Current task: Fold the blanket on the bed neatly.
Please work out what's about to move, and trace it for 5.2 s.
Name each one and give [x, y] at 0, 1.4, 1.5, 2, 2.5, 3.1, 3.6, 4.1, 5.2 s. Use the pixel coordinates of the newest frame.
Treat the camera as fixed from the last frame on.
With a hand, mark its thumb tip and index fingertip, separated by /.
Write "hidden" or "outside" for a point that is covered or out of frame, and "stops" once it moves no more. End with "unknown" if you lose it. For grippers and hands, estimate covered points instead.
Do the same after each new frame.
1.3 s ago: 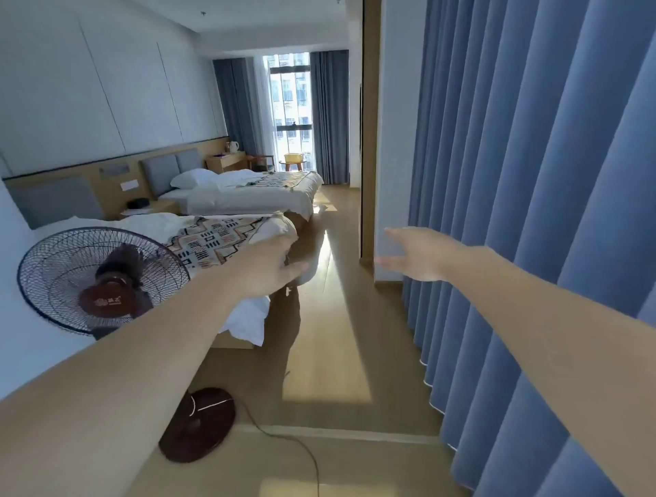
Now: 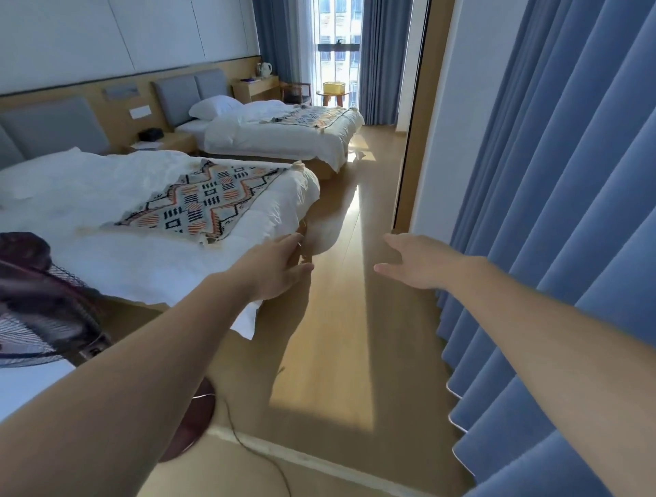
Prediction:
left hand: [312, 261]/[303, 234] [329, 168]/[321, 161] [331, 163]/[321, 157] [315, 154]/[305, 150] [295, 141]/[287, 139] [292, 132]/[282, 132] [275, 134]/[265, 136] [248, 139]/[241, 143] [223, 179]/[213, 180]
right hand: [375, 264]/[386, 239] [368, 167]/[371, 162] [366, 158]/[369, 157] [341, 146]/[343, 147] [315, 137]/[314, 136] [306, 127]/[302, 126] [287, 126]/[283, 128] [262, 130]/[258, 132] [225, 172]/[219, 170]

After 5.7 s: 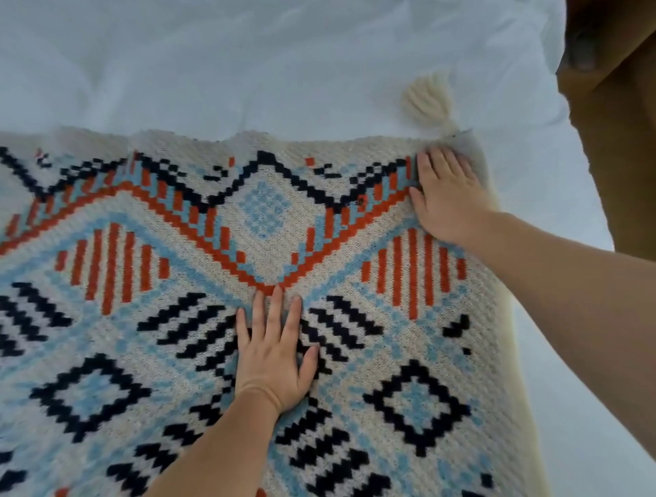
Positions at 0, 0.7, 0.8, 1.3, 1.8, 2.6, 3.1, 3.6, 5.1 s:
left hand: [312, 337]/[290, 294] [314, 342]/[290, 289] [313, 344]/[287, 290] [323, 386]/[405, 302] [277, 427]/[280, 399] outside outside outside unknown
right hand: [409, 185]/[422, 148] [485, 221]/[488, 221] [503, 258]/[496, 256] [559, 445]/[492, 399] [593, 489]/[546, 458] outside outside outside unknown

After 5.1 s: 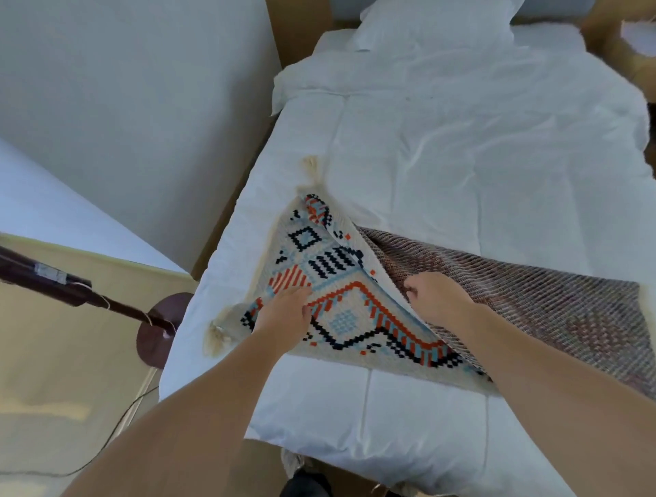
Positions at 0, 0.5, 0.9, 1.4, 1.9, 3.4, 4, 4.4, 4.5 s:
left hand: [306, 300]/[310, 282] [286, 245]/[294, 235] [279, 235]/[288, 227] [298, 229]/[312, 229] [275, 247]/[275, 249] [241, 346]/[241, 337] [393, 357]/[402, 327] [389, 361]/[400, 333] [387, 364]/[398, 338]
right hand: [414, 287]/[414, 299] [347, 228]/[348, 221] [348, 224]/[340, 226] [314, 252]/[308, 241] [334, 274]/[330, 267] [360, 347]/[353, 324] [432, 359]/[456, 327] [482, 373]/[477, 345] [500, 389]/[491, 359]

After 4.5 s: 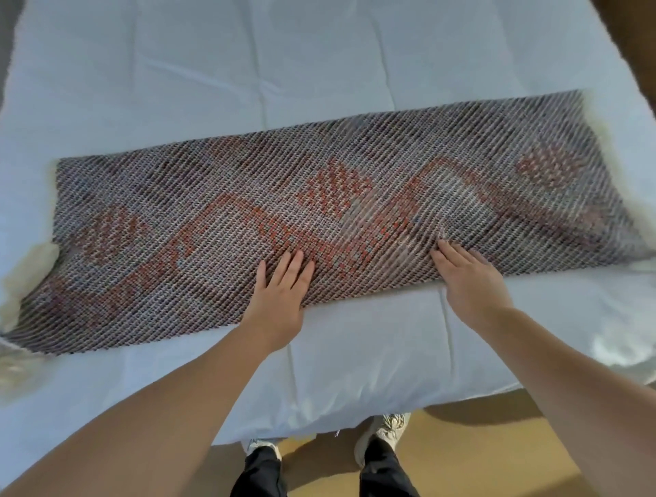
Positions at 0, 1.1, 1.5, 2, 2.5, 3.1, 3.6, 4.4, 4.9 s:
patterned knit blanket with tassels: [328, 213] [328, 213] [328, 213] [328, 213] [328, 213] [328, 213] [328, 213] [274, 233] [251, 224]
left hand: [304, 298]/[309, 257] [465, 292]/[479, 251] [571, 239]/[554, 210] [653, 230]/[595, 206] [640, 234]/[605, 190] [646, 216]/[634, 203] outside unknown
right hand: [452, 275]/[434, 241] [565, 273]/[562, 239] [609, 251]/[582, 217] [650, 190]/[623, 168] [632, 126]/[598, 104] [612, 101]/[588, 109] outside unknown

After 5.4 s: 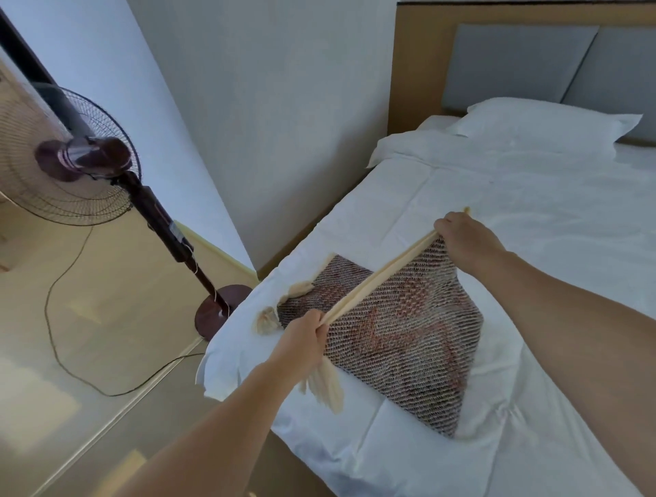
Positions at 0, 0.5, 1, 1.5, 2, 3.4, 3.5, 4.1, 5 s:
patterned knit blanket with tassels: [395, 336] [374, 315] [350, 322] [351, 326] [370, 326] [370, 326] [373, 323] [372, 312] [331, 303]
left hand: [326, 321]/[322, 330] [296, 292]/[293, 299] [279, 296]/[278, 303] [280, 305]/[281, 305] [303, 307]/[309, 290] [411, 440]/[429, 427] [412, 430]/[429, 416] [448, 385]/[445, 359] [293, 309]/[302, 295]
right hand: [453, 234]/[443, 233] [391, 227]/[384, 224] [343, 246]/[339, 245] [332, 258]/[331, 259] [329, 270]/[342, 258] [442, 345]/[459, 335] [457, 335]/[471, 328] [429, 287]/[440, 277] [333, 248]/[342, 242]

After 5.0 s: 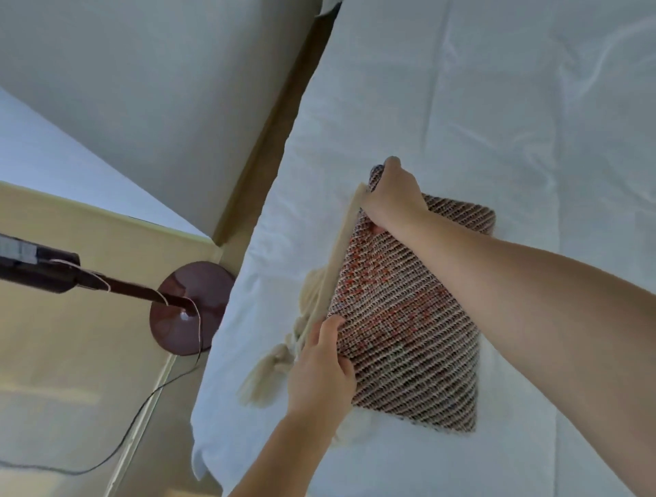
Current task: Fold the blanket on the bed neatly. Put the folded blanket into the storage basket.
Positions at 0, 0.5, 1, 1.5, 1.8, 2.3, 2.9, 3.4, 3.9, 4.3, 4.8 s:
patterned knit blanket with tassels: [408, 313] [398, 301] [398, 301] [399, 299] [403, 302] [626, 310] hidden hidden hidden hidden hidden
left hand: [339, 355]/[344, 315] [337, 305]/[329, 267] [372, 258]/[357, 226] [366, 265]/[329, 253] [367, 276]/[355, 261] [552, 217]/[522, 201] unknown
right hand: [368, 190]/[379, 169] [358, 218]/[372, 192] [427, 262]/[460, 239] [425, 347]/[465, 326] [443, 299]/[459, 291] outside unknown

